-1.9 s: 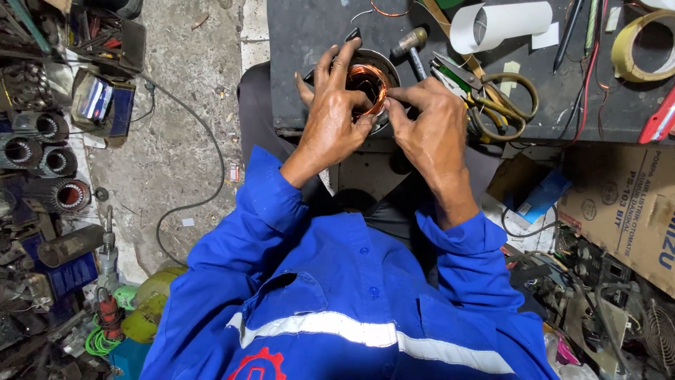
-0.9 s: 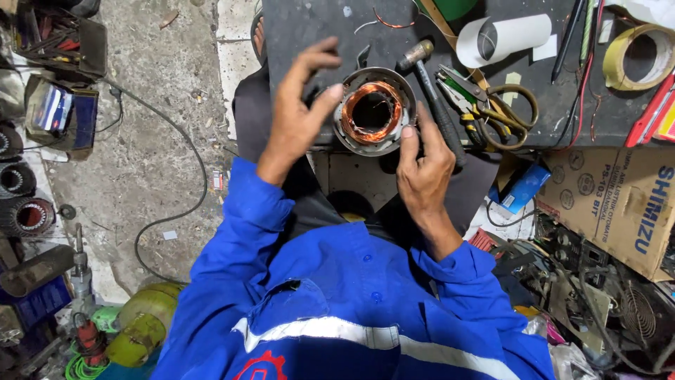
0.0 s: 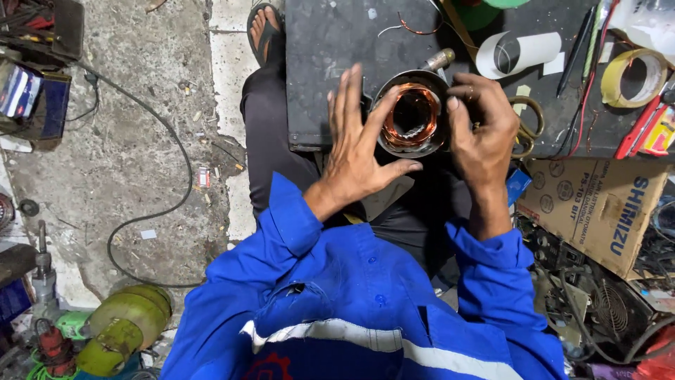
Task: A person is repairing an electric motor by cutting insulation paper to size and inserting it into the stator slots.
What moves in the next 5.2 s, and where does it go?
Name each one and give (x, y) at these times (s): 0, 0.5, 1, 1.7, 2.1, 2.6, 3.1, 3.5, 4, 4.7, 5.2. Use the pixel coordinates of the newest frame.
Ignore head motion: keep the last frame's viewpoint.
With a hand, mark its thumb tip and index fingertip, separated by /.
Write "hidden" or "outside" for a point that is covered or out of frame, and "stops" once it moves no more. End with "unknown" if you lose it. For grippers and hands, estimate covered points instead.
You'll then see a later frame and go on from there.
motor stator with copper windings: (411, 113) (412, 112) (428, 104) (439, 82) (434, 85) (408, 108) (401, 112) stops
left hand: (422, 169)/(395, 88) (406, 178)/(429, 80) (430, 161)/(444, 64) (444, 143)/(450, 51) (434, 146)/(442, 51) (388, 167)/(433, 58) (396, 166)/(406, 77) (401, 163)/(413, 79) (393, 161)/(410, 77) (400, 154)/(407, 81) (396, 162)/(383, 85)
right hand: (453, 98)/(449, 93) (438, 99)/(437, 94) (461, 88)/(453, 84) (468, 66)/(457, 57) (463, 69)/(448, 60) (444, 101)/(438, 90) (429, 111)/(430, 90) (427, 116)/(433, 87) (427, 114)/(429, 85) (432, 119)/(434, 96) (434, 121)/(435, 97)

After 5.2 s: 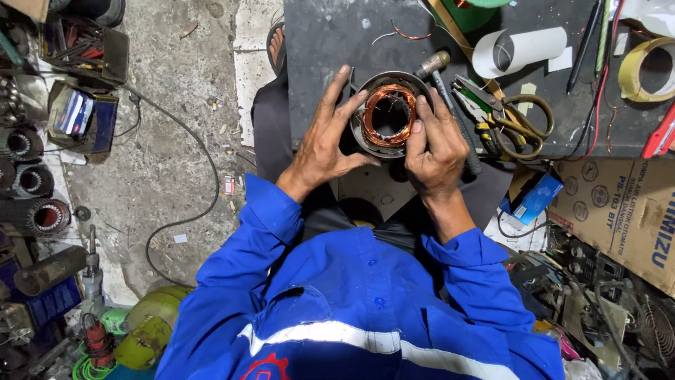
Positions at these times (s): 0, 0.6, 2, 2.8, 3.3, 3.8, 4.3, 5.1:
left hand: (383, 163)/(364, 89) (385, 156)/(372, 94) (349, 111)/(352, 98) (380, 183)/(353, 147) (346, 175)/(342, 151) (357, 109)/(384, 93) (390, 74)/(388, 73) (361, 135)/(367, 125)
right hand: (420, 123)/(419, 98) (411, 140)/(426, 106) (397, 155)/(440, 120) (444, 111)/(417, 58) (474, 122)/(445, 92) (405, 120)/(410, 118) (427, 116)/(429, 114) (417, 150)/(419, 136)

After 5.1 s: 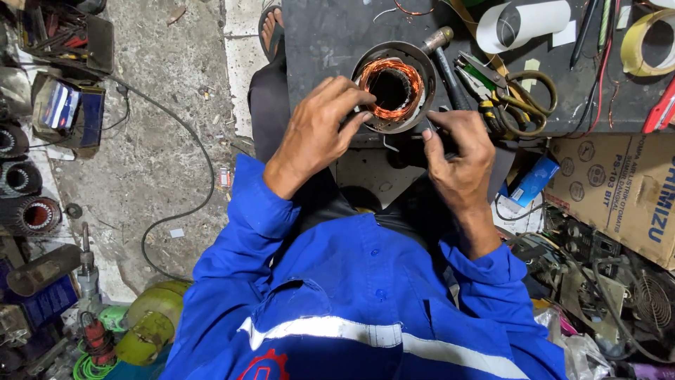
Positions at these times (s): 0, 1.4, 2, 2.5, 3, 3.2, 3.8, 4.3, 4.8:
left hand: (369, 112)/(375, 102) (392, 97)/(381, 95) (353, 111)/(347, 94) (354, 92)/(357, 88) (373, 118)/(375, 107) (386, 117)/(385, 112) (368, 159)/(369, 89) (378, 137)/(386, 85) (377, 134)/(382, 99)
right hand: (427, 126)/(429, 112) (398, 119)/(397, 109) (380, 113)/(379, 113) (379, 109)/(380, 111) (387, 100)/(392, 109) (389, 101)/(391, 108) (431, 114)/(445, 88) (420, 109)/(432, 79) (409, 118)/(396, 111)

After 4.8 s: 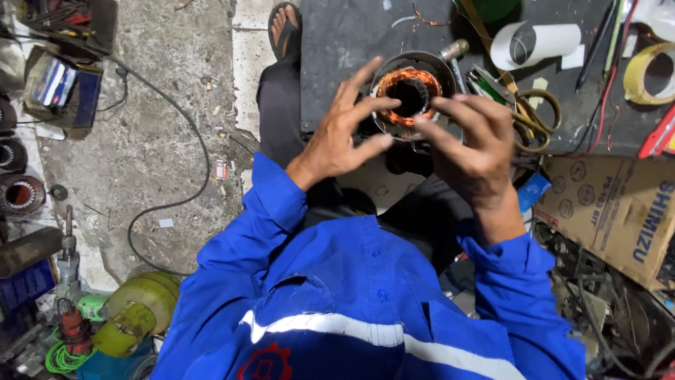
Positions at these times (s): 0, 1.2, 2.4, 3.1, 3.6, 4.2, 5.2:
red utility knife: (657, 132) (657, 132) (657, 132) (657, 132) (657, 132) (657, 132) outside
left hand: (392, 138)/(399, 104) (398, 124)/(402, 122) (403, 124)/(406, 124) (405, 123)/(407, 125) (401, 120)/(409, 120) (408, 123)/(409, 121) (420, 120)/(417, 118)
right hand: (427, 125)/(416, 117) (433, 134)/(427, 103) (425, 113)/(434, 131) (460, 124)/(464, 126) (423, 114)/(430, 131) (517, 131)/(523, 130) (654, 123)/outside

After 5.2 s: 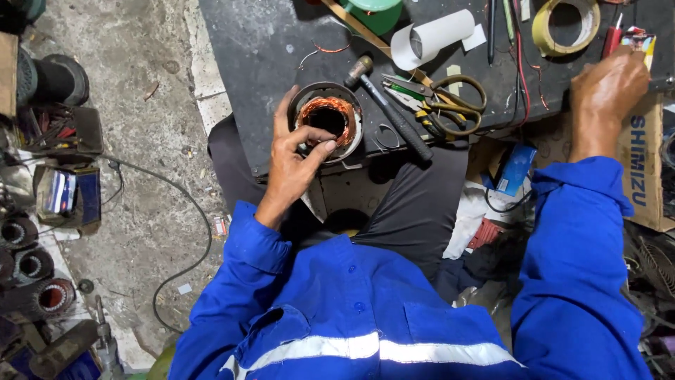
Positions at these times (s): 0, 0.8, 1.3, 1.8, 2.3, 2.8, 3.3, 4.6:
red utility knife: (612, 44) (454, 169) (363, 167) (341, 167) (331, 162) (331, 164) (342, 161) (332, 163)
left hand: (332, 141)/(331, 140) (293, 141)/(291, 135) (323, 148)/(323, 144) (322, 147)/(321, 147) stops
right hand: (591, 68)/(626, 57) (438, 156)/(440, 132) (359, 162)/(345, 148) (332, 159)/(328, 139) (319, 154)/(320, 143) (322, 157)/(321, 147) (332, 159)/(328, 139) (323, 157)/(323, 142)

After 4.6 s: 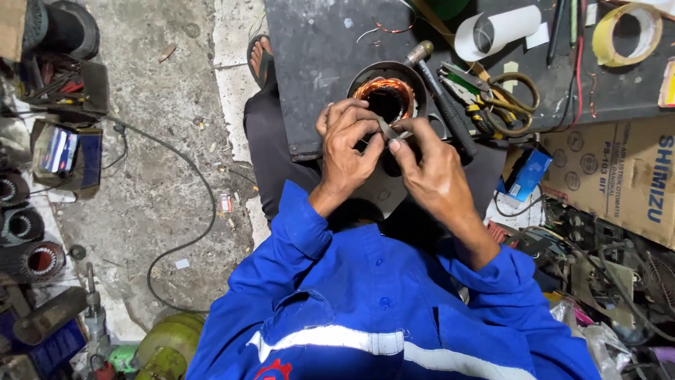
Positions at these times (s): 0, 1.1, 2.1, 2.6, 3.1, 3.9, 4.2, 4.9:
red utility knife: (403, 148) (402, 148) (407, 149) (401, 148) (433, 146) (439, 144) (426, 135) (450, 150)
right hand: (393, 140)/(393, 124) (395, 141)/(394, 127) (402, 146)/(402, 125) (393, 142)/(391, 134) (412, 137)/(412, 117) (404, 145)/(409, 135) (394, 126)/(407, 123) (397, 145)/(389, 121)

